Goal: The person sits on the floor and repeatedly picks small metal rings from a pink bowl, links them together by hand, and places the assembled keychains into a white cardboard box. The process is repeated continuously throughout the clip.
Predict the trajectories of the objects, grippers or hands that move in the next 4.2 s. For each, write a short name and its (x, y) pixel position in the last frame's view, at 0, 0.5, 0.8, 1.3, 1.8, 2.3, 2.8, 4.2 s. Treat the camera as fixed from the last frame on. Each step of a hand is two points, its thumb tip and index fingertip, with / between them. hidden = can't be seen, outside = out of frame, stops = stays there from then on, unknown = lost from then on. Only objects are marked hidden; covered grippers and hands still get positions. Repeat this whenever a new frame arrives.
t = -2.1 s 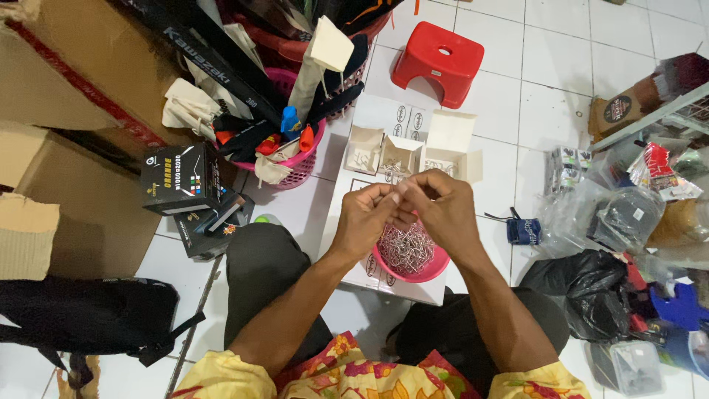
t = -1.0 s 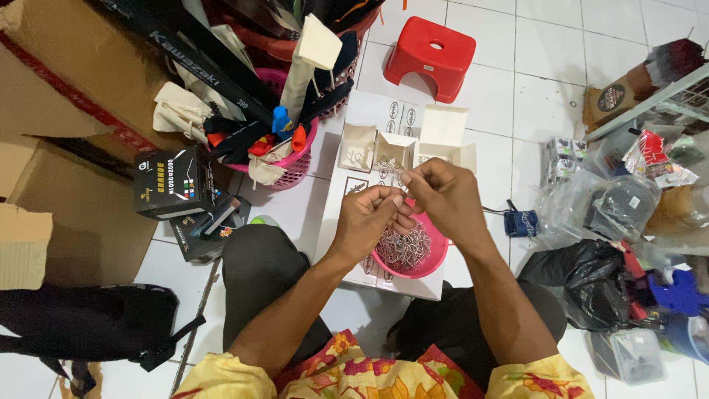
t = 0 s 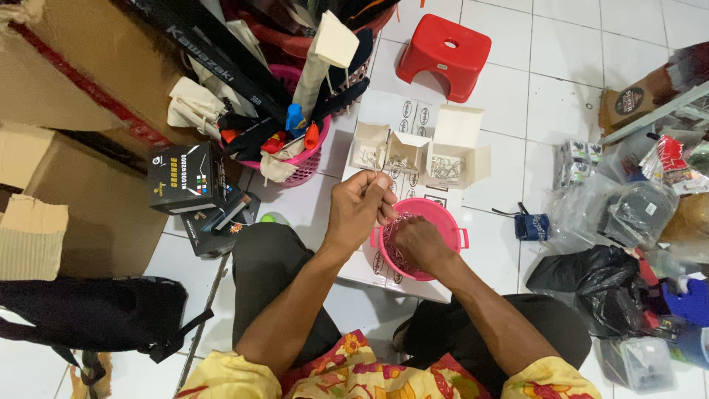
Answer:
small silver metal hook: (389, 177) (386, 174) (383, 170) (379, 171) (380, 172) (383, 176) (407, 194) (421, 211)
small silver metal hook: hidden hidden hidden hidden hidden (418, 233) (430, 228) (436, 200)
left hand: (382, 180)/(392, 185) (380, 178)/(388, 183) (379, 178)/(387, 183) (375, 176)/(383, 181) (376, 177)/(384, 182) (379, 179)/(387, 183) (407, 198)/(412, 203) (421, 216)/(430, 215)
right hand: (404, 240)/(405, 242) (402, 244)/(400, 241) (395, 250)/(395, 251) (405, 241)/(405, 236) (417, 245)/(415, 240) (420, 235)/(419, 234) (429, 235)/(431, 234) (427, 210)/(434, 204)

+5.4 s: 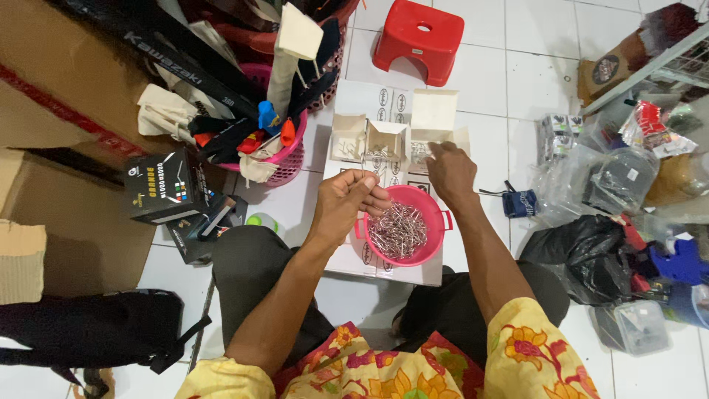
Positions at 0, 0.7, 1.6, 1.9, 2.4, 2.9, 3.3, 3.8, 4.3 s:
small silver metal hook: (373, 174) (372, 169) (386, 175) (391, 171) (391, 165) (394, 167) (402, 173) (403, 167) (379, 161)
small silver metal hook: hidden hidden (402, 184) (399, 172) (400, 165) (415, 167) (406, 166) (408, 156) (432, 158)
left hand: (371, 179)/(377, 181) (368, 171)/(376, 172) (382, 180)/(388, 182) (389, 174)/(395, 175) (389, 170)/(395, 171) (392, 171)/(399, 172) (404, 180)/(409, 181) (406, 175)/(410, 176) (375, 165)/(381, 167)
right hand: (429, 160)/(429, 146) (394, 228)/(393, 224) (402, 181)/(406, 181) (403, 169)/(407, 171) (399, 171)/(401, 170) (422, 161)/(423, 156) (407, 163)/(411, 162) (409, 158)/(413, 158) (436, 151)/(440, 148)

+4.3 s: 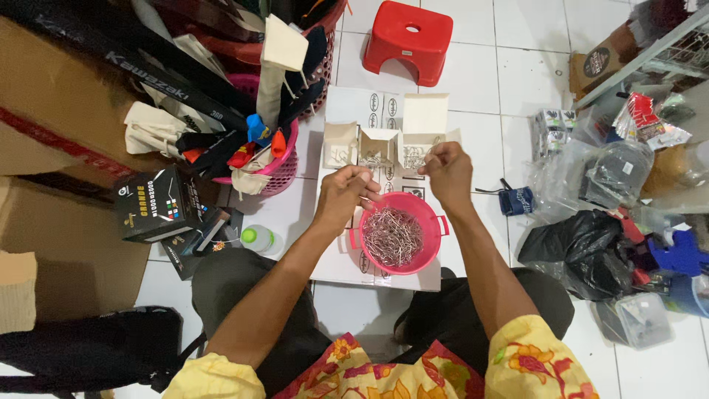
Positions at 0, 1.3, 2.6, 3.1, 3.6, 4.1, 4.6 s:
small silver metal hook: (370, 171) (370, 168) (370, 148) (367, 144) (373, 150) (387, 169) (393, 178)
small silver metal hook: hidden hidden hidden hidden (408, 199) (403, 185) (399, 176)
left hand: (367, 175)/(373, 176) (370, 170)/(372, 168) (366, 157)/(371, 151) (367, 156)/(372, 150) (376, 162)/(380, 157) (386, 173)/(389, 167) (392, 190)/(396, 181)
right hand: (427, 157)/(431, 154) (400, 222)/(400, 223) (400, 235)/(390, 231) (401, 233)/(396, 233) (420, 187)/(421, 185) (415, 179)/(418, 181) (410, 165)/(413, 170)

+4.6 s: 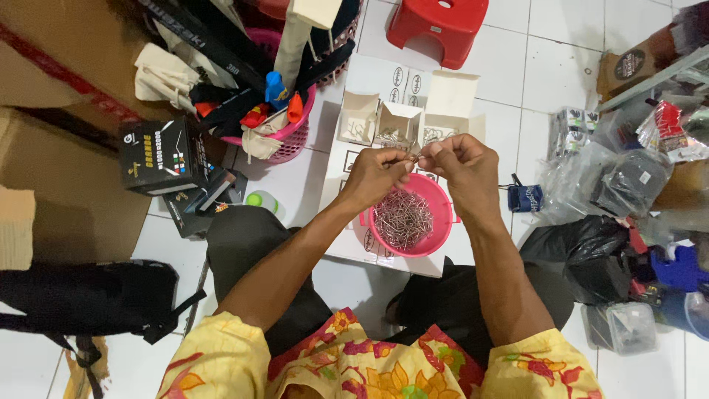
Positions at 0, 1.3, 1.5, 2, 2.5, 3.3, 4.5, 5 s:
small silver metal hook: (412, 157) (397, 144) (396, 145) (397, 140) (398, 140) (407, 160) (414, 176) (410, 173)
small silver metal hook: (420, 155) (449, 131) hidden hidden hidden hidden hidden hidden
small silver metal hook: hidden hidden hidden hidden hidden (420, 189) (424, 168) (421, 164)
left hand: (409, 169)/(414, 161) (393, 152)/(395, 146) (394, 153)/(395, 146) (394, 147)/(395, 141) (391, 142)/(395, 138) (405, 162)/(408, 158) (420, 183)/(424, 180) (413, 180)/(421, 176)
right hand: (433, 145)/(436, 151) (451, 130)/(454, 128) (455, 127)/(459, 116) (398, 207)/(398, 201) (401, 211)/(398, 207) (427, 180)/(427, 176) (432, 168)/(433, 157) (426, 164)/(427, 153)

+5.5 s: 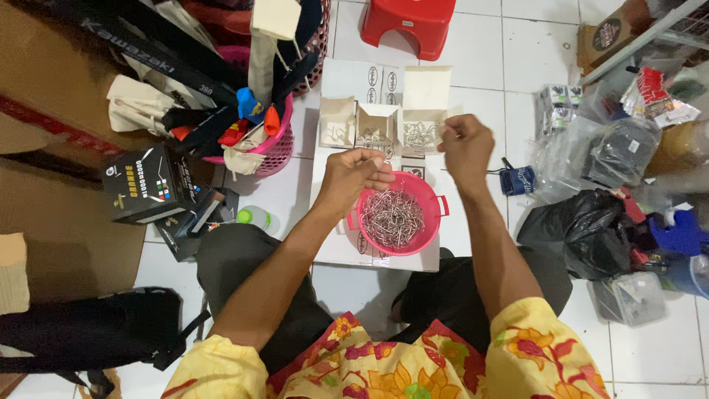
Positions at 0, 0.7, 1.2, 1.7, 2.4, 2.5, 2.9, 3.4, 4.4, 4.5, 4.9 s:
small silver metal hook: (383, 157) (386, 156) (373, 142) (371, 140) (370, 140) (371, 139) (375, 145) (385, 163) hidden hidden hidden
left hand: (379, 161)/(385, 157) (383, 161)/(388, 156) (366, 144)/(372, 144) (365, 146)/(369, 146) (367, 146)/(371, 149) (368, 147)/(372, 150) (371, 150)/(373, 153) (383, 164)/(385, 166) (373, 176)/(375, 176) (372, 180)/(374, 180) (363, 182)/(368, 181)
right hand: (446, 132)/(446, 123) (393, 151)/(386, 145) (393, 214)/(392, 212) (387, 219)/(390, 219) (401, 215)/(400, 216) (404, 212)/(400, 212) (412, 201)/(411, 203) (412, 208)/(405, 209) (399, 217)/(404, 217) (408, 202)/(405, 202) (381, 183)/(377, 182)

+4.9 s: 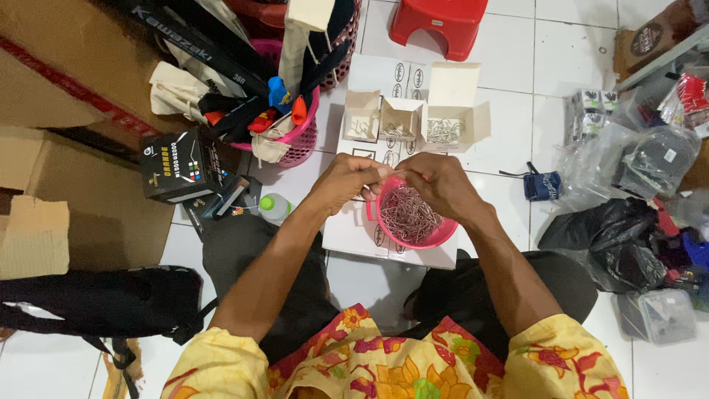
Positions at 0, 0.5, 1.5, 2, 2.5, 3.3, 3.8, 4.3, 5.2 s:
small silver metal hook: hidden (389, 170) hidden hidden (391, 185) (396, 165) (396, 161) (389, 159) (376, 142)
small silver metal hook: (395, 172) (398, 168) (399, 173) (400, 173) (397, 179) (405, 158) (405, 161) (408, 152) hidden
left hand: (385, 173)/(389, 172) (385, 172)/(384, 166) (354, 213)/(351, 210) (357, 217)/(346, 208) (385, 190)/(389, 185) (393, 165)/(396, 170) (387, 160)/(392, 166) (388, 163)/(391, 169) (376, 146)/(381, 156)
right hand: (402, 174)/(398, 173) (404, 173)/(397, 170) (408, 177)/(401, 176) (409, 177)/(403, 178) (407, 179)/(400, 181) (409, 156)/(405, 152) (413, 165)/(406, 165) (410, 151)/(405, 145) (435, 215)/(433, 216)

